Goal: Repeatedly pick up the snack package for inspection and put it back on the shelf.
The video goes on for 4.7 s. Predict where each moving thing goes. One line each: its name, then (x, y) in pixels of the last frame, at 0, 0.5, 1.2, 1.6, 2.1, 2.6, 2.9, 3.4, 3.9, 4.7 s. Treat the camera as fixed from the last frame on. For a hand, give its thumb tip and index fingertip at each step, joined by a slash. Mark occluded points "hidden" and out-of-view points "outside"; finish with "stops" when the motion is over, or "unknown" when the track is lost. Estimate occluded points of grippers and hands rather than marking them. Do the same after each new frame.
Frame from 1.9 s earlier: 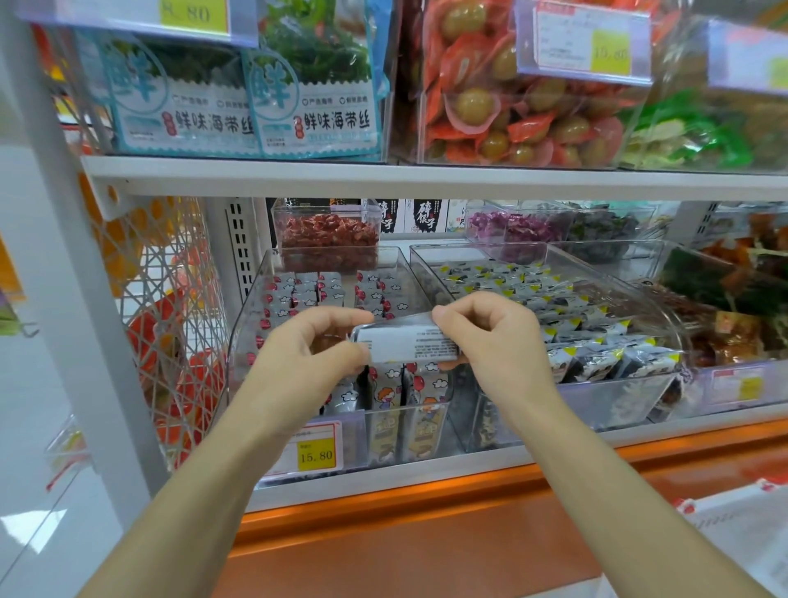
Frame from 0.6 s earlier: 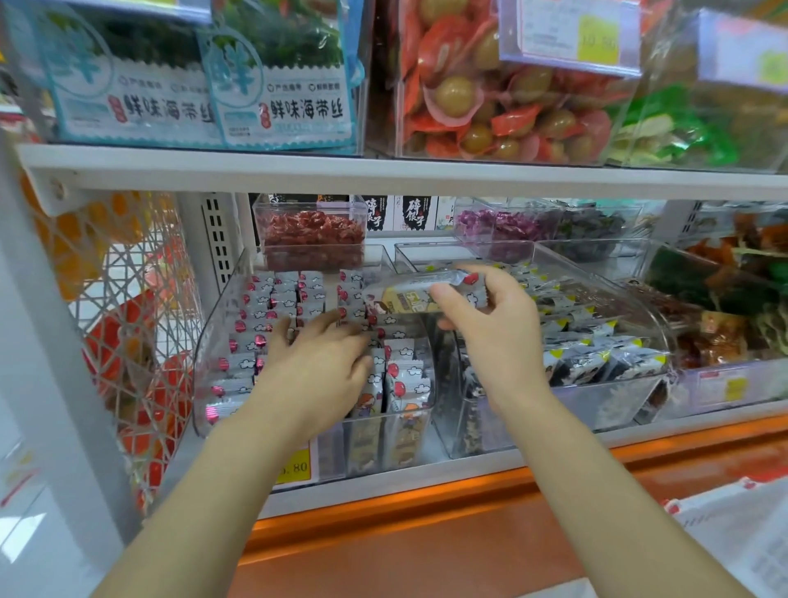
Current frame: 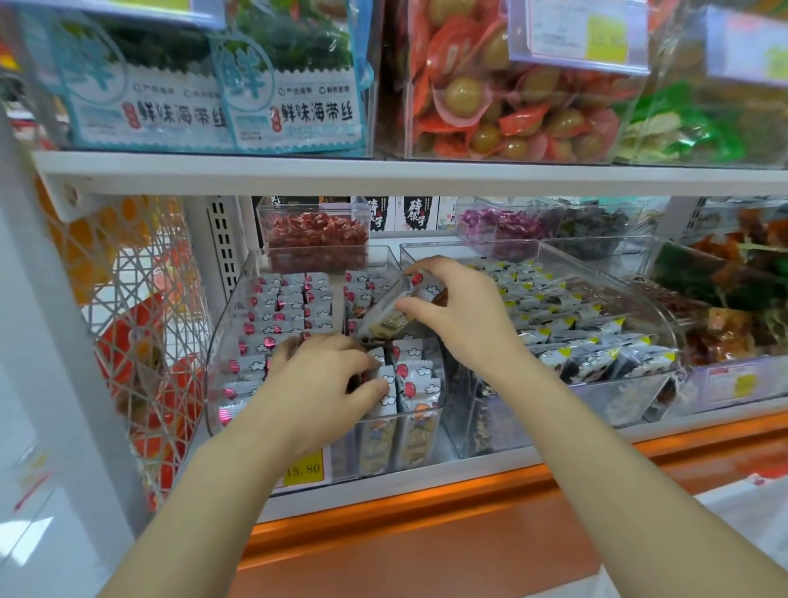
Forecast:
silver and yellow snack package: (394, 311) (375, 292) hidden hidden hidden hidden hidden hidden hidden hidden
silver and yellow snack package: hidden hidden hidden hidden (382, 280) (395, 321) (388, 322) (391, 322) (403, 346) (392, 355)
left hand: (387, 370)/(382, 367) (387, 368)/(382, 361) (370, 369)/(364, 355) (359, 367)/(348, 359) (329, 333)/(325, 326) (333, 311)/(346, 314) (328, 314)/(335, 317) (336, 310)/(345, 316) (363, 347)/(364, 304) (347, 320)/(352, 352)
right hand: (393, 295)/(399, 266) (375, 292)/(376, 262) (381, 316)/(360, 331) (344, 318)/(347, 315) (411, 246)/(412, 253) (449, 300)/(443, 309) (442, 309)/(432, 316) (444, 326)/(441, 317) (430, 314)/(427, 330) (416, 314)/(417, 342)

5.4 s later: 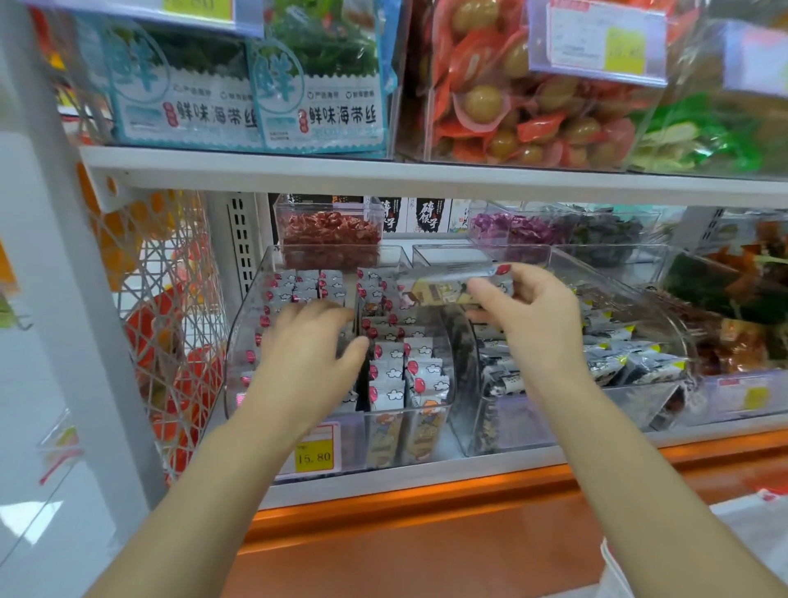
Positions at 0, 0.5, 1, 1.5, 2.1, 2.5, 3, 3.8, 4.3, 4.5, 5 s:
silver and yellow snack package: (453, 287) (395, 301) hidden hidden hidden hidden hidden hidden hidden hidden hidden
silver and yellow snack package: hidden hidden hidden hidden (418, 270) (418, 310) (407, 313) (418, 337) (403, 341) (394, 326) (428, 262)
left hand: (360, 330)/(355, 306) (384, 342)/(384, 351) (383, 342)/(381, 341) (377, 342)/(364, 333) (342, 301)/(339, 275) (353, 303)/(362, 307) (353, 319)/(364, 307) (385, 341)/(390, 294) (368, 319)/(375, 332) (351, 305)/(362, 321) (362, 301)/(364, 308)
right hand: (470, 279)/(474, 279) (398, 285)/(404, 272) (373, 321)/(383, 325) (368, 297)/(370, 301) (451, 243)/(458, 252) (469, 290)/(476, 305) (456, 307)/(454, 313) (448, 304)/(455, 327) (433, 309)/(440, 333) (421, 329)/(416, 297) (445, 254)/(448, 249)

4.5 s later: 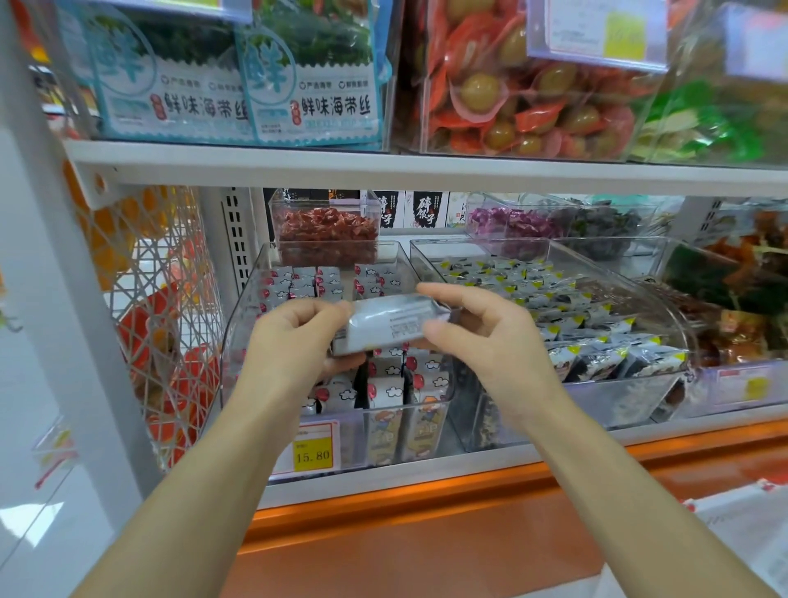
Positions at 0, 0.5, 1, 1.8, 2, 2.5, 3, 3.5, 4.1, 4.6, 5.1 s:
silver and yellow snack package: (392, 322) (425, 257) hidden hidden hidden hidden hidden hidden hidden hidden hidden
silver and yellow snack package: hidden hidden hidden (375, 270) (389, 265) (406, 309) (405, 306) (401, 314) (417, 336) (403, 336) (403, 302)
left hand: (348, 302)/(359, 317) (359, 297)/(362, 304) (379, 331)/(390, 319) (356, 318)/(361, 309) (331, 293)/(338, 271) (345, 287)/(354, 290) (343, 316)/(355, 298) (354, 300)/(355, 292) (378, 312)/(383, 315) (369, 301)/(371, 323) (371, 294)/(358, 320)
right hand: (419, 325)/(414, 292) (443, 248)/(445, 243) (368, 291)/(367, 292) (383, 247)/(381, 258) (425, 233)/(425, 239) (461, 288)/(461, 304) (459, 305)/(457, 303) (460, 324)/(455, 313) (448, 297)/(453, 325) (439, 301)/(441, 328) (431, 293)/(424, 279)

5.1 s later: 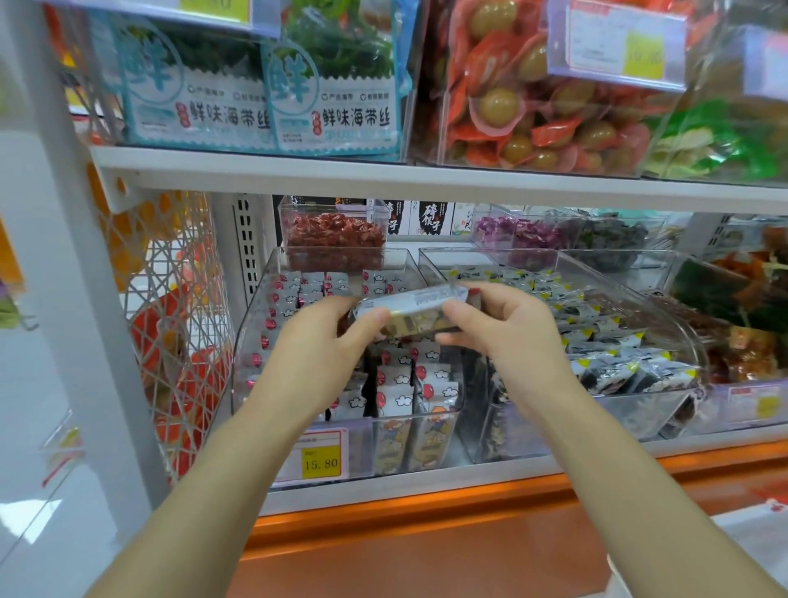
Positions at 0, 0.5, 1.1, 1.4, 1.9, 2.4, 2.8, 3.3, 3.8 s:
silver and yellow snack package: (415, 311) (376, 280) hidden hidden hidden hidden hidden hidden hidden
silver and yellow snack package: hidden hidden hidden hidden (413, 310) (422, 318) (417, 313) (424, 331) (441, 343)
left hand: (383, 303)/(369, 327) (374, 334)/(366, 315) (371, 331)/(366, 311) (366, 330)/(362, 311) (357, 303)/(344, 261) (364, 302)/(382, 317) (364, 313)/(381, 306) (392, 326)/(399, 289) (409, 332)/(412, 320)
right hand: (443, 303)/(436, 289) (368, 272)/(375, 262) (382, 266)/(374, 270) (384, 260)/(382, 264) (463, 282)/(465, 289) (476, 301)/(468, 313) (470, 317)/(467, 301) (459, 327)/(455, 300) (466, 309)/(464, 330)

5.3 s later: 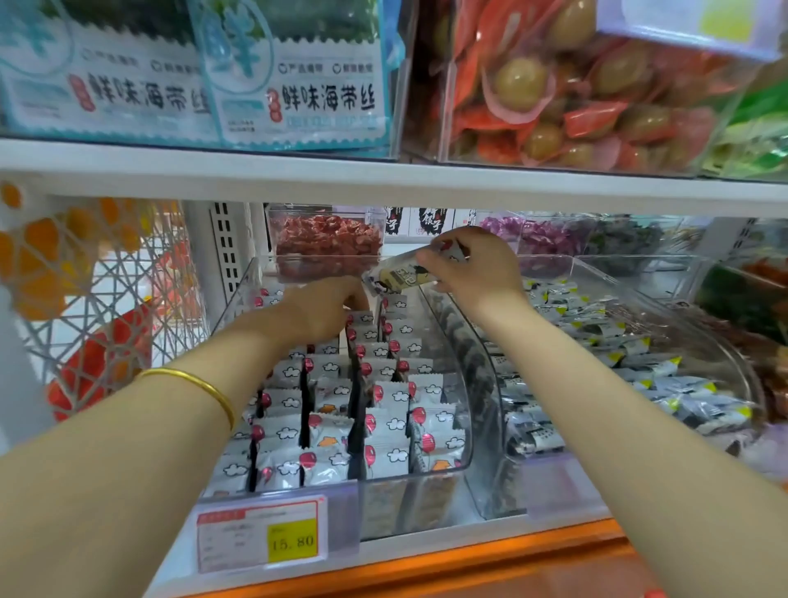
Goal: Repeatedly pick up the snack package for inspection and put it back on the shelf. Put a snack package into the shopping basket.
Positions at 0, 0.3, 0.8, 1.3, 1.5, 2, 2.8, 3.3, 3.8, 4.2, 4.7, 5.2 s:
silver and yellow snack package: (409, 270) (397, 271) (398, 283) (378, 285) (367, 287) hidden hidden hidden hidden hidden hidden hidden
silver and yellow snack package: hidden hidden hidden hidden hidden hidden (403, 369) (392, 394) (420, 427) (672, 531) outside outside
left hand: (332, 310)/(363, 308) (336, 318)/(351, 266) (347, 321)/(361, 302) (347, 317)/(358, 321) (351, 305)/(355, 296) (350, 314)/(348, 316) (405, 387)/(377, 291) (407, 388)/(410, 338) (448, 409)/(454, 364) (615, 504)/(644, 465) outside outside
right hand: (417, 242)/(426, 244) (402, 242)/(417, 239) (399, 258)/(405, 254) (370, 274)/(379, 267) (358, 290)/(365, 269) (367, 277)/(374, 271) (450, 325)/(464, 336) (424, 390)/(435, 395) (457, 413)/(462, 407) (599, 482)/(617, 404) outside outside

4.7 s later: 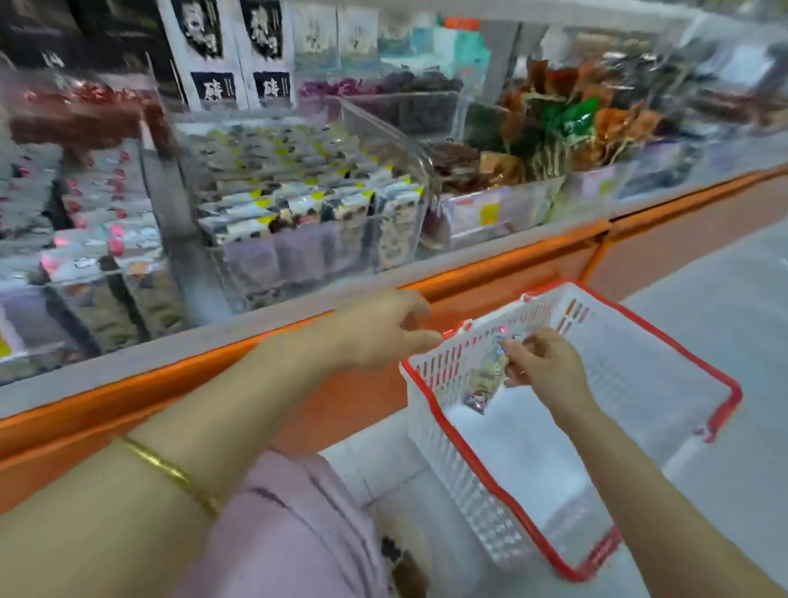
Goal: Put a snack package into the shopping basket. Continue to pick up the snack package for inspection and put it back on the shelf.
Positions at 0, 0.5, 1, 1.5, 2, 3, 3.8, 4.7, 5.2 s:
silver and yellow snack package: (490, 374) (479, 448) (488, 445) hidden hidden hidden hidden hidden hidden
silver and yellow snack package: (154, 290) (154, 290) (154, 290) (141, 276) (128, 261) (54, 186) (67, 207) (40, 205) (160, 167)
left hand: (442, 331)/(433, 310) (474, 352)/(464, 335) (459, 334)/(452, 327) (113, 261)/(142, 255) (40, 216)/(68, 199) outside outside outside (116, 263)/(132, 226)
right hand: (501, 341)/(511, 351) (487, 435)/(492, 450) (497, 376)/(493, 376) (125, 182)/(104, 185) (100, 206)/(113, 205) (144, 183)/(129, 179) (115, 177)/(105, 181) (70, 197)/(28, 139) (174, 127)/(183, 131)

